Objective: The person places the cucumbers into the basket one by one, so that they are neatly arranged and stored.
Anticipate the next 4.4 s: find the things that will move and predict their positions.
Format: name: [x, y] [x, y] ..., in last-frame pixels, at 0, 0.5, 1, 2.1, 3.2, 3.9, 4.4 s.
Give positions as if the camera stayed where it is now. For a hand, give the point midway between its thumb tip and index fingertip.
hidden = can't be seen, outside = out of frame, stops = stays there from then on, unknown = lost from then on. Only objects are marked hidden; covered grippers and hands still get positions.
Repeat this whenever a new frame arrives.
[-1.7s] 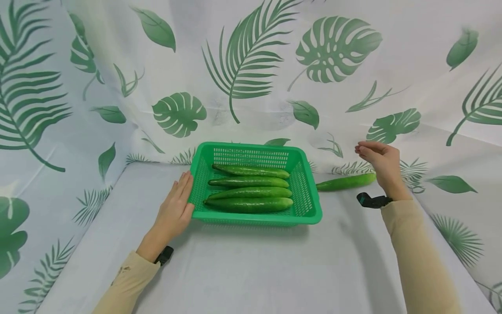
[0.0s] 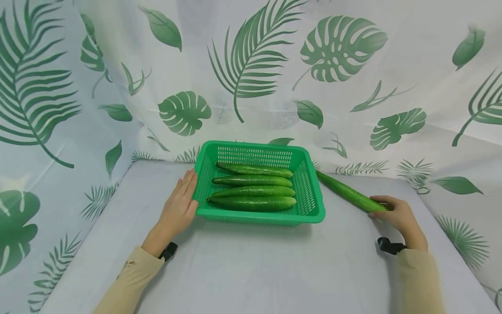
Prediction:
long green cucumber: [351, 194] [359, 203] [360, 203] [371, 167] [264, 181] [259, 205] [258, 206]
right hand: [376, 204] [385, 214] [387, 212] [406, 182] [303, 184] [289, 203] [290, 204]

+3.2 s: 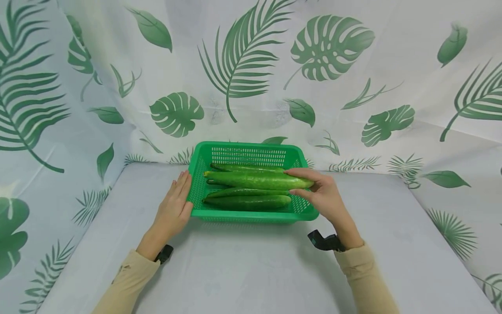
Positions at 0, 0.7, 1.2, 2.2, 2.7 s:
long green cucumber: [258, 181] [254, 205] [254, 205] [247, 209] [247, 209]
right hand: [297, 182] [284, 202] stops

